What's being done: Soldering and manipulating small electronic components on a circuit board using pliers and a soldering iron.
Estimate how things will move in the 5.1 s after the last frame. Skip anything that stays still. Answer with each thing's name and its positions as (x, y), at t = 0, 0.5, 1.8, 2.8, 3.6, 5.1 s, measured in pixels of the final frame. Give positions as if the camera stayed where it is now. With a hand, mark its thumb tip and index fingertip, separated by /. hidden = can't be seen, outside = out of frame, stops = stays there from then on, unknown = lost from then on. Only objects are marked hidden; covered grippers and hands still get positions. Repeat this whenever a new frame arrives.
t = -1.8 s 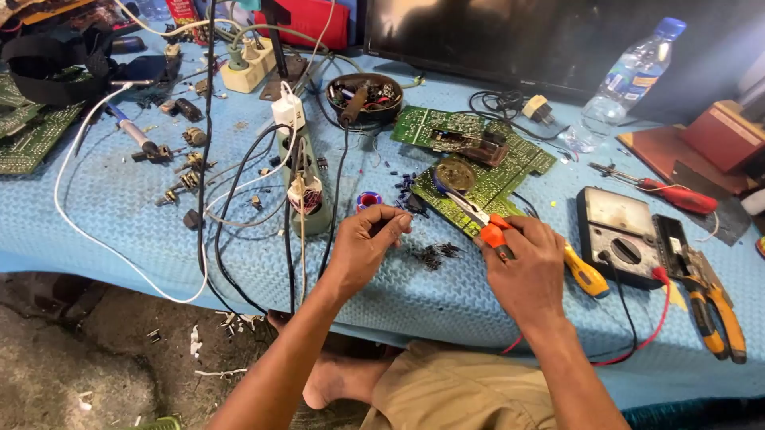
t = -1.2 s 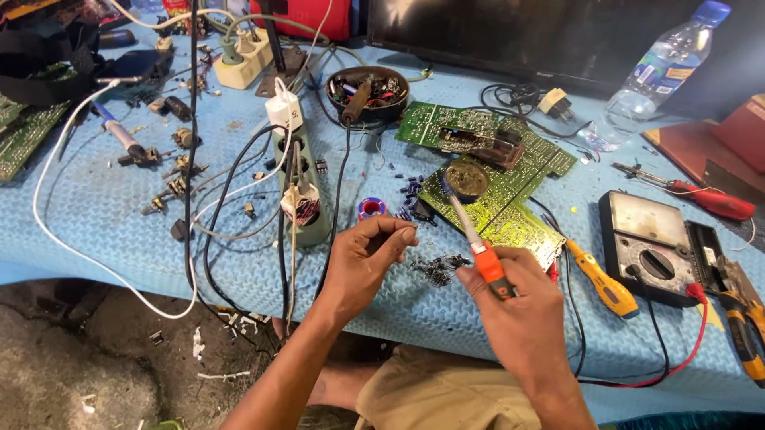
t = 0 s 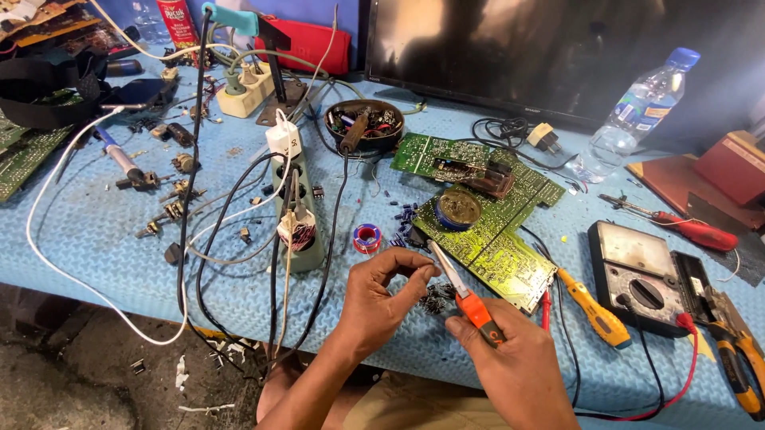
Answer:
left hand: (428, 271)/(433, 269) (430, 274)/(432, 275) (430, 275)/(431, 271) (427, 275)/(428, 269) (429, 276)/(429, 270) (418, 266)/(427, 284)
right hand: (452, 321)/(455, 312) (445, 323)/(457, 326) (444, 323)/(449, 325) (440, 320)/(458, 336) (446, 330)/(458, 337) (443, 329)/(453, 328)

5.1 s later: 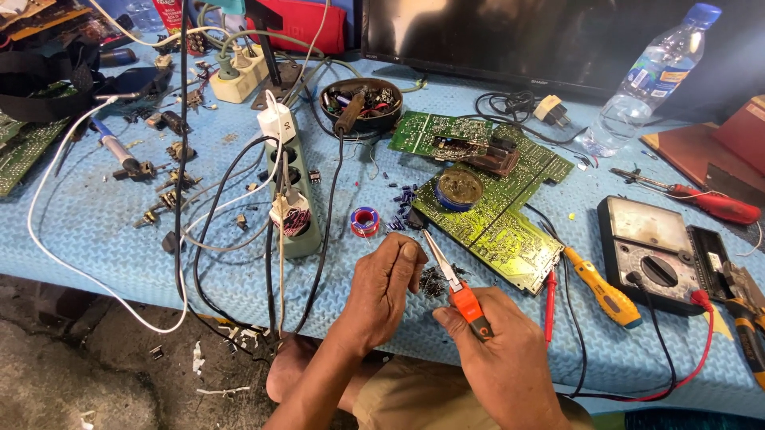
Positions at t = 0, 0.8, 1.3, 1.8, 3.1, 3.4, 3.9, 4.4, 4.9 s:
left hand: (412, 249)/(423, 267) (427, 265)/(420, 246) (426, 257)/(421, 253) (424, 256)/(427, 250) (430, 264)/(427, 259) (429, 263)/(428, 256) (424, 264)/(423, 257) (426, 264)/(427, 263) (425, 264)/(426, 266)
right hand: (441, 313)/(453, 311) (442, 313)/(471, 338) (445, 319)/(451, 321) (453, 313)/(457, 322) (447, 316)/(462, 324) (445, 311)/(469, 330) (445, 316)/(454, 321) (444, 320)/(455, 323) (446, 322)/(462, 327)

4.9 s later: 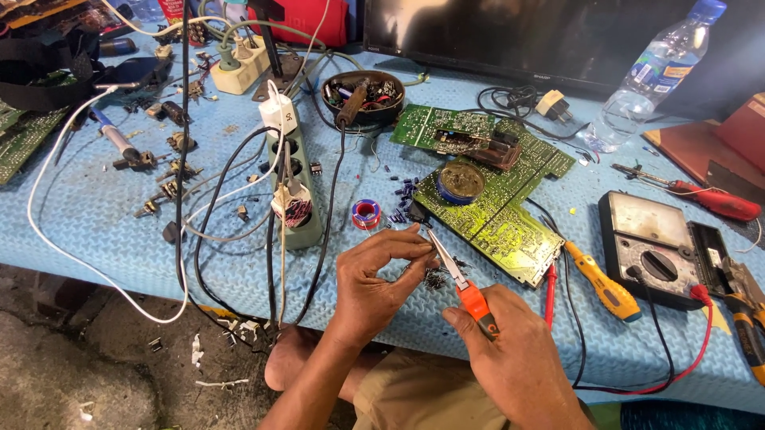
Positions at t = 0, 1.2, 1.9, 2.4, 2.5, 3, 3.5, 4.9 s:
right hand: (449, 313)/(465, 319) (445, 308)/(456, 299) (446, 308)/(458, 309) (448, 306)/(459, 309) (449, 307)/(460, 308) (449, 311)/(461, 310) (448, 310)/(460, 316) (450, 307)/(469, 315)

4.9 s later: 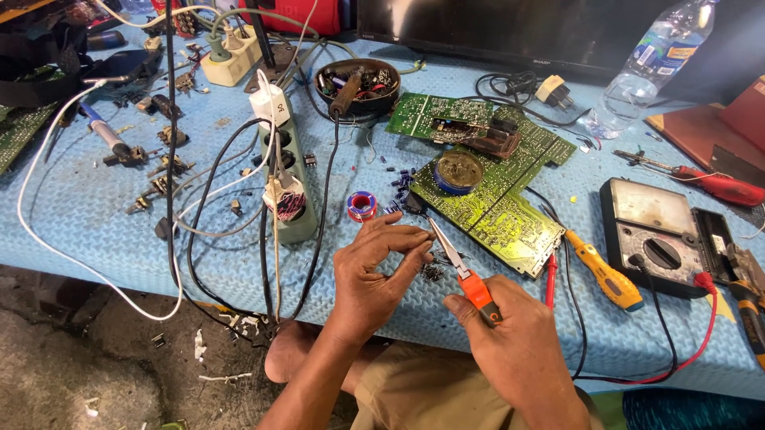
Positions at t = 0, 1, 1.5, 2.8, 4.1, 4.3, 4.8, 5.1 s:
orange-handled needle-nose pliers: (467, 277) (467, 279) (465, 278) (466, 278) (480, 269) (529, 249) (554, 253) (552, 256)
tiny black component with wire leads: (433, 239) (430, 237) (428, 235) (425, 238) (426, 229) (421, 220) (422, 236) hidden
left hand: (427, 248)/(427, 245) (425, 245)/(424, 244) (425, 242)/(427, 246) (420, 244)/(424, 253) (420, 235)/(422, 233) (416, 228)/(417, 226) (420, 243)/(420, 237) (414, 245)/(413, 224)
right hand: (450, 300)/(469, 308) (450, 302)/(470, 314) (449, 301)/(470, 313) (447, 302)/(471, 305) (461, 293)/(471, 288) (501, 263)/(505, 269) (522, 264)/(525, 260) (522, 267)/(520, 265)

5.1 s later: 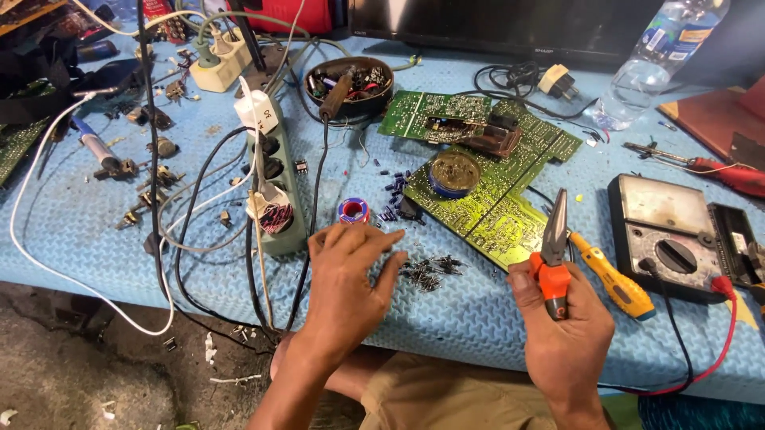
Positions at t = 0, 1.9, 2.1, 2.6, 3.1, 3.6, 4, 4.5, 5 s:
orange-handled needle-nose pliers: (552, 264) (551, 246) (551, 248) (543, 247) (541, 247) (540, 248) stops
right hand: (519, 276)/(518, 273) (515, 258)/(525, 248) (514, 262)/(520, 258) (511, 261)/(514, 265) (510, 261)/(513, 264) (509, 263)/(512, 267) stops

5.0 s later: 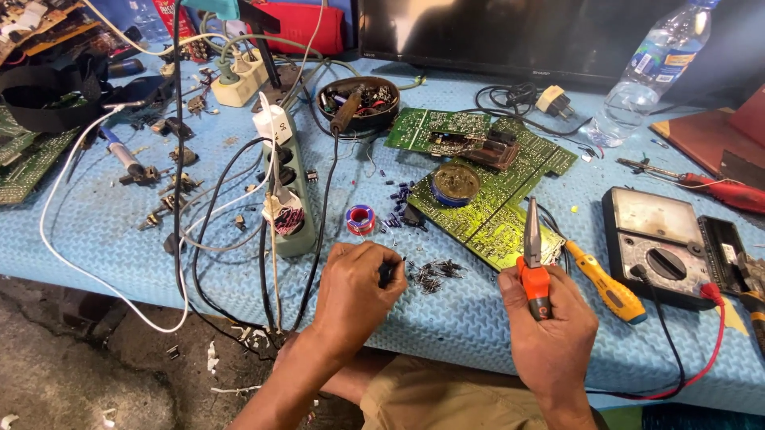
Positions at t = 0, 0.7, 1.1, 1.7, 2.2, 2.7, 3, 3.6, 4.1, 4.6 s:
orange-handled needle-nose pliers: (533, 266) (518, 278) (464, 270) (457, 274) (454, 280) (453, 278) (450, 276) (450, 282) stops
tiny black component with wire leads: (403, 259) (403, 241) (405, 228) (405, 230) (406, 234) (408, 233) (407, 231) (407, 235) stops
left hand: (400, 266)/(396, 268) (400, 249)/(401, 242) (400, 237)/(402, 230) (400, 236)/(404, 230) (403, 241)/(404, 236) (402, 240)/(414, 243) (401, 241)/(409, 246) (401, 242)/(411, 254) (402, 245)/(408, 256) (404, 245)/(413, 245)
right hand: (506, 277)/(507, 282) (493, 294)/(493, 297) (450, 299)/(453, 301) (442, 301)/(444, 290) (439, 307)/(452, 316) (439, 303)/(461, 322) (433, 301)/(457, 313) (433, 307)/(452, 316) (434, 306)/(447, 310) (438, 305)/(453, 318)

